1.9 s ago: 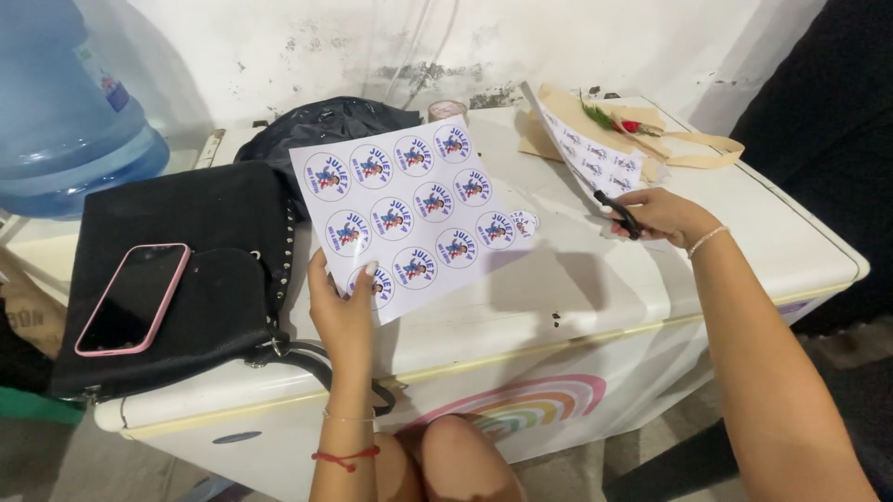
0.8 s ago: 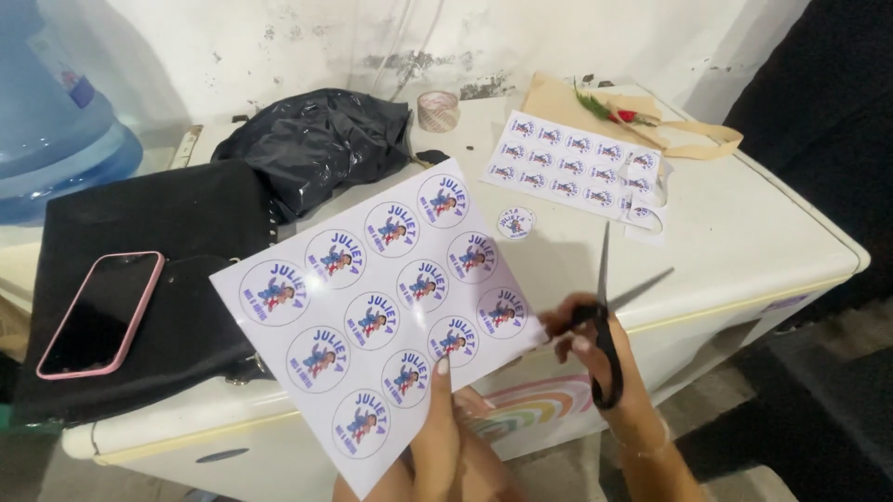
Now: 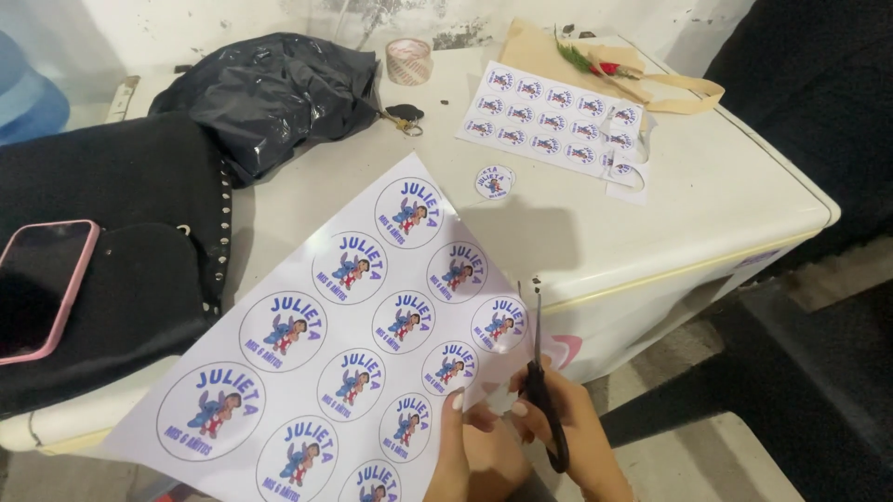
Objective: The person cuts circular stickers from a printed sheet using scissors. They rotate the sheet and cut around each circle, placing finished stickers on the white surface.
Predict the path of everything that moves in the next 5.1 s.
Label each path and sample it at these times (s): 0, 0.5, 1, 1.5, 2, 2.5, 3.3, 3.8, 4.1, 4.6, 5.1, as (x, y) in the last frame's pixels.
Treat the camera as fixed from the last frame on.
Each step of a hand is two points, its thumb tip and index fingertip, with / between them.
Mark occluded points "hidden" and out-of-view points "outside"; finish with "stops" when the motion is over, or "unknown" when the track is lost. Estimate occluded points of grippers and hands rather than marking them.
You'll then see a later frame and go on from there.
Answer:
sheet of large round stickers: (356, 349) (352, 352) (354, 354) (354, 356) (362, 373) (363, 372) (362, 367) (357, 364) (349, 354) stops
black-handled scissors: (537, 376) (536, 382) (535, 385) (536, 386) (543, 391) (545, 390) (543, 390) (542, 394) (538, 394) (533, 403) (535, 403)
left hand: (461, 398)/(475, 404) (452, 399)/(475, 441) (451, 400)/(475, 444) (450, 397)/(480, 443) (468, 428)/(466, 432) (471, 430)/(458, 425) (452, 421)/(431, 411) (443, 417)/(460, 456) (418, 459)/(451, 465) (465, 404)/(404, 384) (467, 409)/(398, 379)
right hand: (510, 401)/(513, 393) (510, 414)/(516, 409) (506, 414)/(518, 413) (507, 417)/(520, 414) (508, 416)/(510, 392) (512, 409)/(512, 386) (514, 416)/(521, 409) (511, 421)/(527, 420) (509, 426)/(525, 421) (505, 430)/(507, 417) (504, 427)/(509, 412)

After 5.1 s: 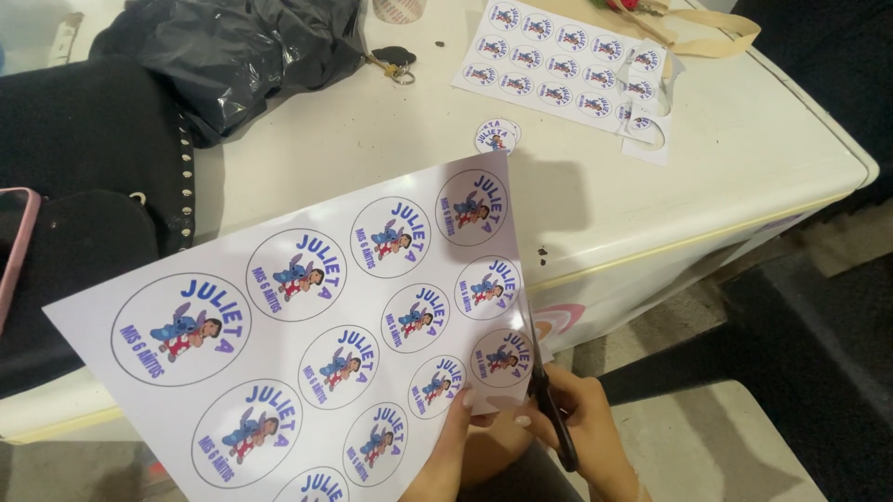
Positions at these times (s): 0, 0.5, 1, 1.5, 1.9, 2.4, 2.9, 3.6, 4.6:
sheet of large round stickers: (349, 335) (348, 330) (354, 326) (359, 317) (373, 278) (383, 286) (388, 271) (401, 255) (429, 240)
black-handled scissors: (541, 385) (538, 383) (537, 384) (535, 384) (530, 390) (530, 387) (526, 386) (523, 389) (518, 395)
left hand: (469, 392)/(396, 359) (458, 389)/(391, 358) (457, 381)/(396, 348) (446, 368)/(395, 332) (469, 380)/(428, 352) (472, 384)/(429, 352) (462, 383)/(423, 344) (459, 377)/(425, 334) (483, 381)/(456, 359)
right hand: (508, 410)/(513, 393) (508, 412)/(522, 407) (508, 417)/(525, 410) (507, 418)/(524, 412) (502, 423)/(511, 415) (504, 414)/(503, 399) (501, 418)/(508, 409) (502, 424)/(507, 412) (493, 428)/(501, 420)

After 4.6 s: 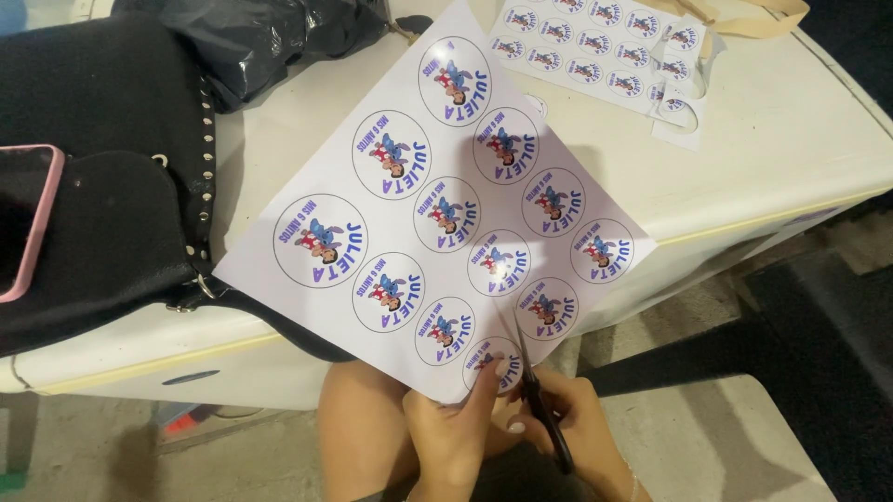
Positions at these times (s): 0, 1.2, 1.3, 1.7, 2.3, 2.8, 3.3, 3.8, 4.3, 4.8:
sheet of large round stickers: (446, 220) (491, 212) (491, 215) (490, 221) (489, 221) (513, 230) (516, 234) (526, 236) (540, 242) (556, 254)
left hand: (495, 366)/(469, 343) (488, 365)/(469, 344) (490, 366)/(470, 349) (497, 372)/(476, 358) (498, 371)/(477, 352) (496, 371)/(475, 359) (496, 373)/(473, 363) (495, 377)/(476, 363) (490, 377)/(467, 341) (487, 375)/(455, 304)
right hand: (504, 414)/(511, 407) (508, 430)/(513, 414) (511, 431)/(510, 417) (511, 425)/(505, 410) (509, 419)/(514, 407) (508, 423)/(512, 411) (509, 430)/(512, 411) stops

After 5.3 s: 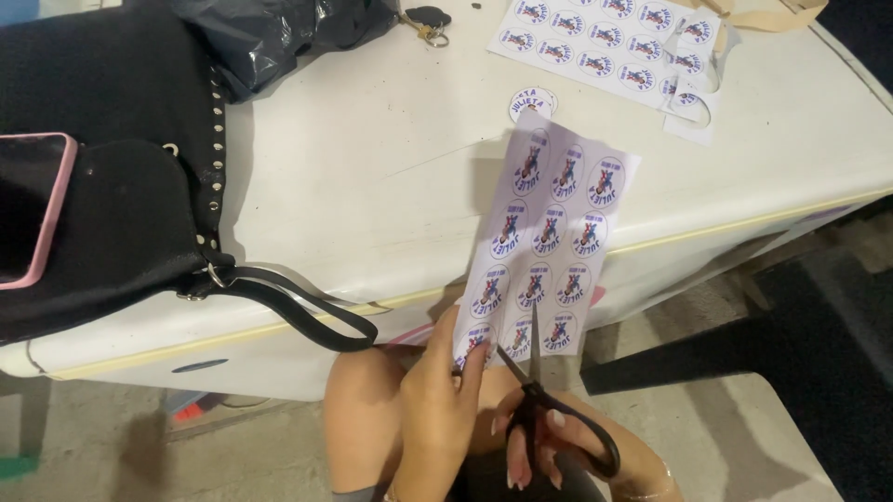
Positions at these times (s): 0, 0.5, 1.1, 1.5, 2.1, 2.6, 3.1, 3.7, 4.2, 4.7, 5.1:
sheet of large round stickers: (541, 248) (598, 265) (610, 272) (626, 281) (638, 296) (646, 298) (647, 299) (645, 307) (648, 326) (656, 354) (663, 377)
left hand: (481, 348)/(462, 307) (502, 365)/(468, 308) (504, 367)/(471, 307) (503, 369)/(478, 308) (503, 371)/(486, 302) (503, 377)/(491, 294) (500, 378)/(498, 292) (502, 361)/(452, 297) (512, 361)/(451, 284) (509, 365)/(453, 280) (504, 369)/(458, 277)
right hand: (544, 410)/(495, 424) (512, 417)/(509, 404) (512, 414)/(510, 399) (511, 414)/(517, 411) (515, 423)/(526, 412) (516, 423)/(531, 418) (517, 427)/(532, 419) (511, 433)/(516, 412) (514, 422)/(519, 402) stops

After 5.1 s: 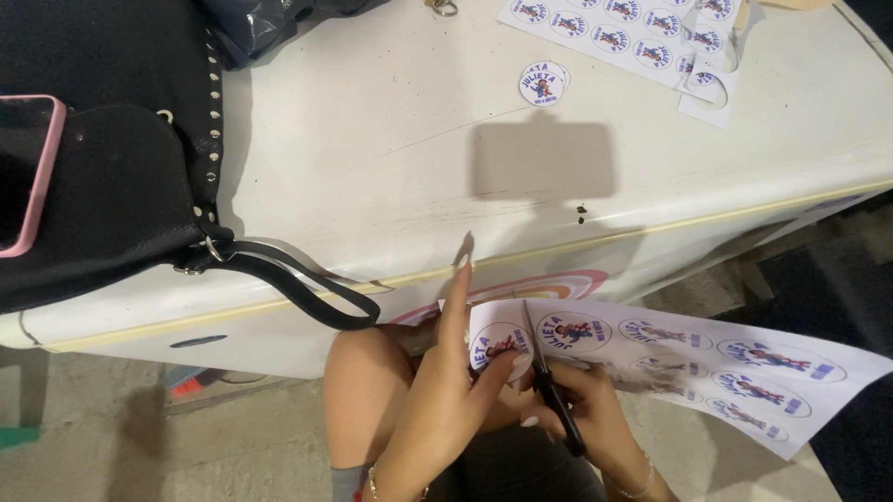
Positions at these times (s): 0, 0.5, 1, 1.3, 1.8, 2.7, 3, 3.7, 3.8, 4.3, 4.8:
sheet of large round stickers: (677, 370) (636, 321) (642, 335) (649, 349) (642, 350) (606, 347) (611, 346) (605, 358) (605, 358) (592, 350) (570, 351)
left hand: (509, 357)/(464, 260) (504, 339)/(462, 270) (508, 340)/(460, 262) (507, 341)/(460, 258) (507, 340)/(461, 253) (500, 346)/(442, 276) (501, 349)/(446, 274) (505, 348)/(456, 261) (506, 349)/(456, 260) (502, 345)/(451, 270) (507, 350)/(454, 260)
right hand: (517, 409)/(526, 394) (520, 411)/(516, 390) (521, 407)/(533, 408) (521, 408)/(536, 402) (522, 407)/(528, 393) (519, 415)/(532, 398) (521, 412)/(538, 396) (519, 410)/(530, 393) (520, 411)/(530, 394) (521, 417)/(534, 398) (528, 416)/(547, 401)

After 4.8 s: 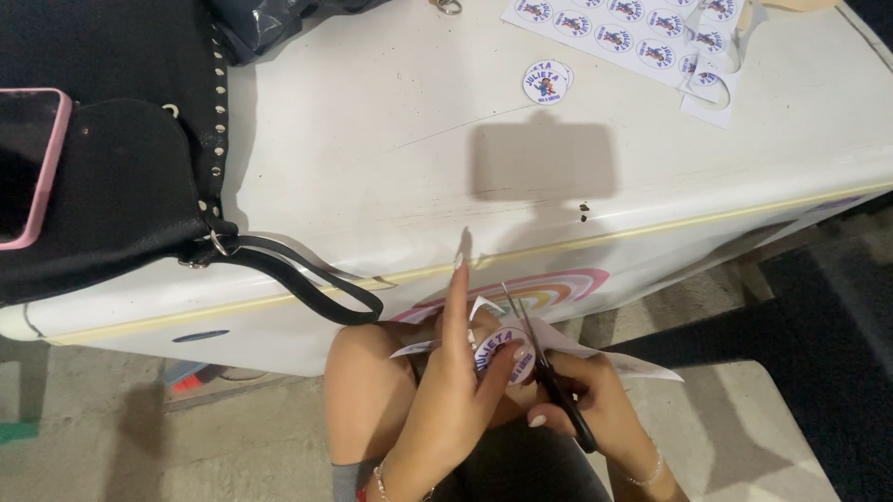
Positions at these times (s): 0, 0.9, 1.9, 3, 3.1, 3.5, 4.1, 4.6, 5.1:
sheet of large round stickers: (572, 349) (568, 358) (570, 355) (571, 353) (570, 355) (572, 345) (561, 338) (550, 341) (546, 336)
left hand: (509, 348)/(457, 258) (517, 356)/(476, 259) (522, 365)/(476, 268) (504, 354)/(427, 284) (509, 357)/(430, 282) (518, 365)/(456, 283) (515, 361)/(452, 274) (505, 362)/(450, 271) (499, 367)/(453, 264)
right hand: (530, 414)/(548, 400) (524, 421)/(540, 401) (533, 423)/(530, 387) (530, 434)/(538, 414) (535, 435)/(542, 416) (537, 431)/(550, 418) (530, 428)/(556, 417) (526, 432)/(540, 414) (525, 435)/(544, 417)

